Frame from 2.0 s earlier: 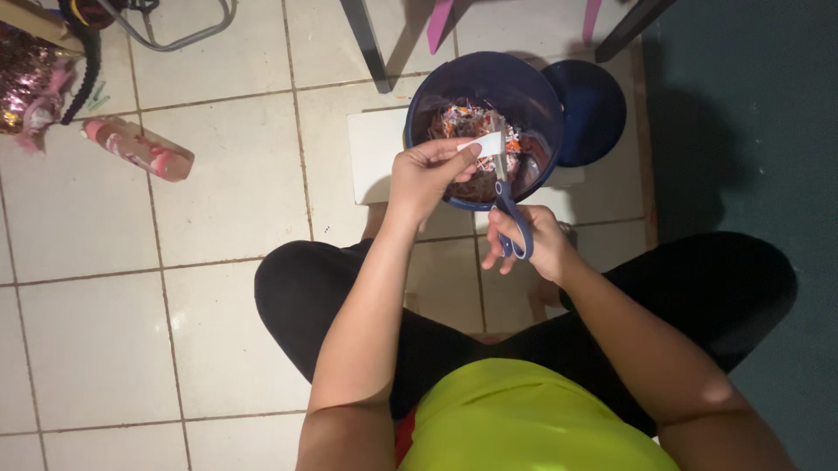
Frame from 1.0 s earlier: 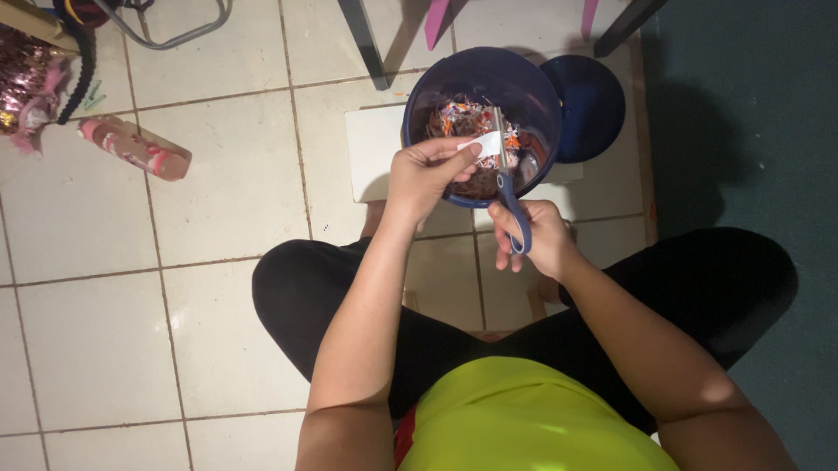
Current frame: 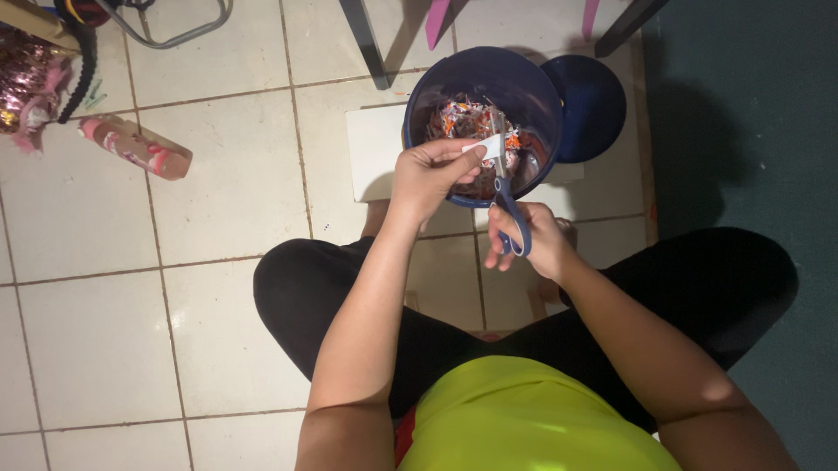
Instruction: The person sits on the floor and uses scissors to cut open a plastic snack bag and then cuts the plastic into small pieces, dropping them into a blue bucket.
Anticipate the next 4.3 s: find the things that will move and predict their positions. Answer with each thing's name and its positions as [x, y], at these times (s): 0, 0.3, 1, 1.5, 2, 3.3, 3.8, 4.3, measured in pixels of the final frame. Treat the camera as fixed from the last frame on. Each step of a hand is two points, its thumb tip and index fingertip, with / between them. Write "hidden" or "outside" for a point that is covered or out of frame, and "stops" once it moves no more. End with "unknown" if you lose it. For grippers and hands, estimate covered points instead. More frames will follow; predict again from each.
blue-handled scissors: [501, 184] [506, 182] [502, 184] [497, 184] [544, 142] [499, 187] stops
small white plastic piece: [487, 147] [482, 143] [478, 142] [480, 144] [497, 167] [488, 145] stops
left hand: [477, 155]/[478, 145] [473, 149]/[474, 140] [471, 150]/[472, 139] [475, 151]/[474, 141] [494, 176]/[494, 167] [475, 151]/[476, 145] stops
right hand: [494, 209]/[493, 234] [496, 205]/[497, 233] [491, 210]/[494, 236] [488, 214]/[495, 240] [511, 171]/[505, 171] [496, 210]/[492, 237] stops

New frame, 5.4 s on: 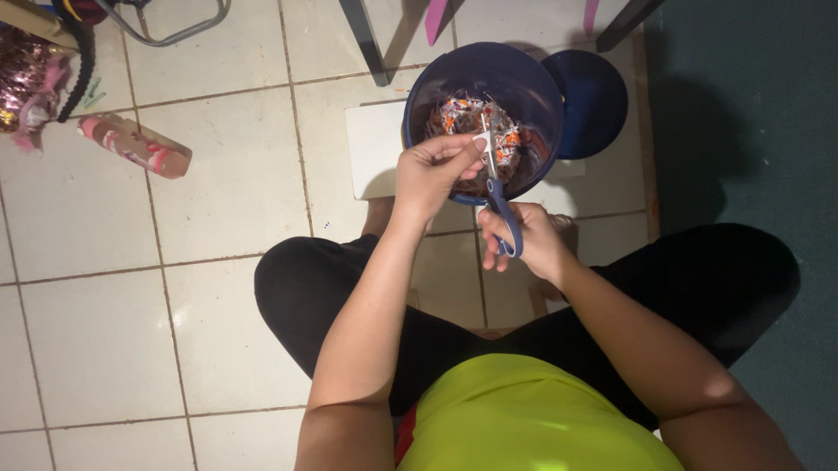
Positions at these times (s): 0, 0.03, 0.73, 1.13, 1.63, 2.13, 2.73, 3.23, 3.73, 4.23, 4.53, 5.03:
blue-handled scissors: [494, 184] [494, 185] [542, 137] [545, 138] [496, 186] [498, 186] [497, 184] [494, 183] [548, 142] [544, 139] [499, 189] [498, 187]
small white plastic piece: [483, 140] [483, 140] [499, 159] [499, 158] [485, 140] [483, 137] [482, 138] [479, 138] [504, 168] [500, 164] [481, 142] [483, 150]
left hand: [478, 147]/[479, 139] [478, 147]/[479, 139] [491, 167]/[493, 160] [487, 163]/[490, 157] [478, 149]/[480, 142] [475, 146]/[478, 139] [475, 149]/[478, 140] [474, 149]/[477, 141] [497, 169]/[500, 163] [493, 169]/[497, 167] [474, 149]/[479, 148] [478, 153]/[480, 152]
right hand: [485, 213]/[487, 234] [484, 213]/[487, 234] [507, 170]/[501, 170] [516, 169]/[508, 177] [487, 214]/[486, 234] [490, 213]/[488, 235] [488, 213]/[488, 232] [487, 214]/[490, 234] [512, 175]/[505, 171] [517, 173]/[510, 178] [491, 219]/[489, 233] [487, 219]/[494, 236]

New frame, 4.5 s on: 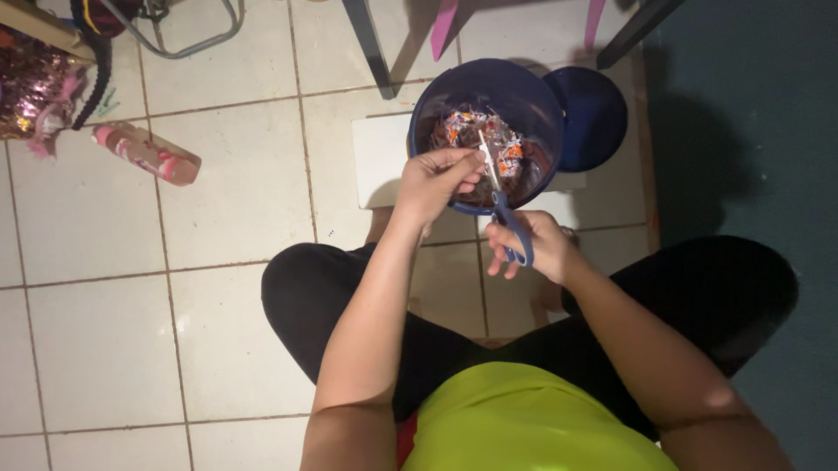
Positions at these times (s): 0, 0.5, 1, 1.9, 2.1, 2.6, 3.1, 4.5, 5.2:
blue-handled scissors: [500, 199] [500, 197] [518, 174] [535, 146] [527, 147] [529, 144] [574, 116] [639, 86] [645, 115]
orange and white snack bag: hidden hidden hidden outside outside outside [479, 52] [511, 171] [444, 157]
left hand: [477, 159]/[481, 158] [480, 163]/[482, 162] [470, 143]/[469, 137] outside outside outside [459, 159]/[477, 137] [474, 170]/[473, 161] [483, 157]/[482, 160]
right hand: [492, 228]/[491, 242] [489, 228]/[495, 245] [503, 200]/[512, 223] [510, 181]/[503, 174] [504, 186]/[498, 178] [504, 183]/[499, 178] [579, 105]/[510, 111] [613, 147]/[590, 122] [578, 166]/[580, 126]

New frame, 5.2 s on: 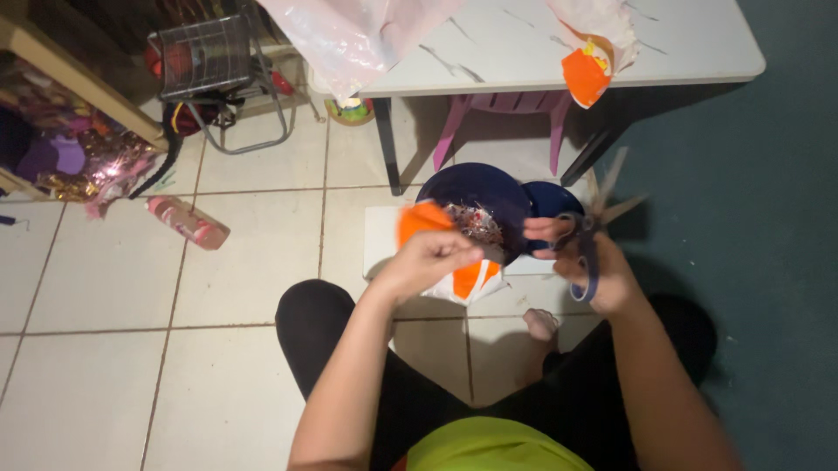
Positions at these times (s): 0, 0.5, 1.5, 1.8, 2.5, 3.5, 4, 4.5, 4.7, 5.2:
blue-handled scissors: [588, 229] [507, 258] [528, 257] [543, 215] [558, 224] [529, 297] [542, 312] [557, 246] [546, 240] [565, 221]
orange and white snack bag: [449, 255] [463, 295] [410, 260] [443, 278] [474, 280] [468, 287] [458, 298] [476, 297] [487, 300] [486, 274]
left hand: [479, 255]/[477, 260] [449, 271]/[447, 273] [386, 249]/[397, 239] [440, 285]/[453, 273] [470, 235]/[471, 224] [491, 264]/[497, 263] [484, 289]/[486, 286] [500, 262]/[487, 245] [502, 251]/[482, 243] [466, 258]/[470, 255]
right hand: [547, 261]/[546, 235] [490, 282]/[492, 276] [507, 271]/[492, 271] [514, 231]/[508, 220] [530, 254]/[522, 248] [575, 316]/[538, 355] [584, 325]/[548, 346] [525, 279]/[523, 254] [512, 266]/[513, 252] [536, 257]/[534, 251]

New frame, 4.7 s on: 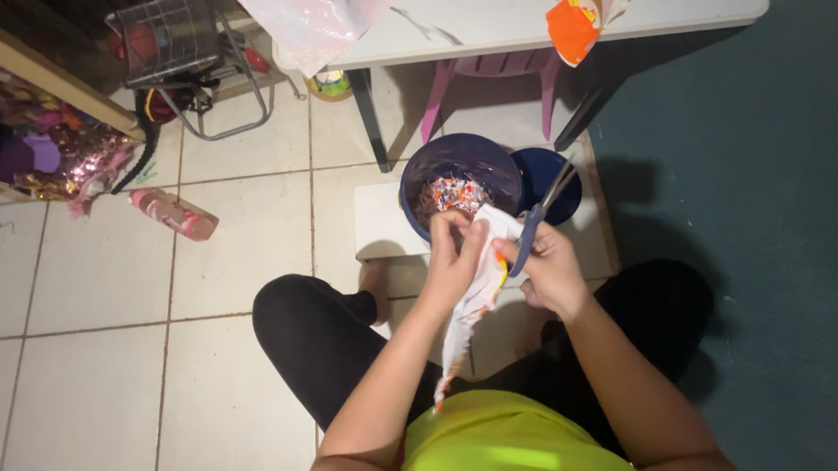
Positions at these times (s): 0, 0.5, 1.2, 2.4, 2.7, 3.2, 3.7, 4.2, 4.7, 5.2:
blue-handled scissors: [537, 215] [556, 193] [543, 189] [575, 220] [589, 263] [520, 307] [510, 301] [517, 293] [518, 294] [519, 300]
orange and white snack bag: [477, 281] [473, 255] [466, 258] [412, 271] [417, 275] [413, 292] [424, 300] [425, 299] [421, 297] [459, 320]
clear plastic strip: hidden hidden hidden [526, 281] [528, 243] hidden hidden hidden hidden hidden
left hand: [490, 230]/[469, 222] [452, 239]/[457, 235] [459, 217]/[457, 212] [431, 215]/[429, 212] [427, 211]/[425, 209] [422, 230]/[423, 229] [439, 242]/[440, 241] [439, 241]/[439, 239] [442, 244]/[441, 239] [488, 292]/[515, 251]
right hand: [501, 245]/[502, 229] [526, 234]/[525, 227] [524, 245]/[523, 235] [551, 254]/[555, 258] [579, 272]/[567, 281] [526, 334]/[529, 346] [513, 328]/[516, 340] [540, 320]/[531, 328] [529, 324]/[548, 343] [530, 332]/[550, 347]

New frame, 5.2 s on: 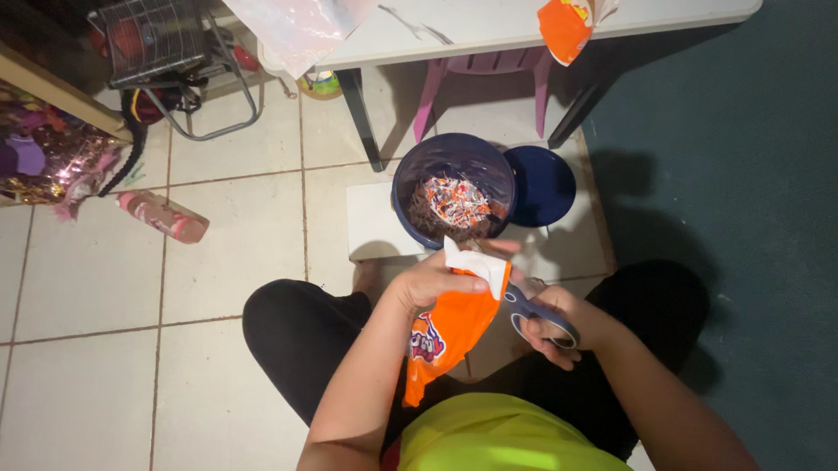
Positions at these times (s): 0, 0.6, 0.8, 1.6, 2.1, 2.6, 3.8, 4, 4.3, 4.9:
blue-handled scissors: [515, 297] [550, 217] [528, 212] [570, 200] [533, 193] [494, 252] [483, 251] stops
orange and white snack bag: [454, 318] [463, 297] [482, 286] outside outside outside hidden hidden hidden hidden
clear plastic strip: hidden hidden hidden [528, 220] [508, 190] [449, 214] [443, 241] [438, 249] [441, 241] [437, 247]
left hand: [484, 290]/[510, 248] [468, 256]/[475, 250] [473, 236]/[488, 232] outside/[314, 16] [488, 207]/[491, 192] [439, 211]/[437, 202] [444, 227]/[442, 225] stops
right hand: [526, 329]/[545, 343] [526, 257]/[514, 237] [505, 256]/[497, 240] [534, 228]/[534, 221] [499, 233]/[496, 219] [490, 272]/[484, 282] [485, 266]/[488, 291] stops

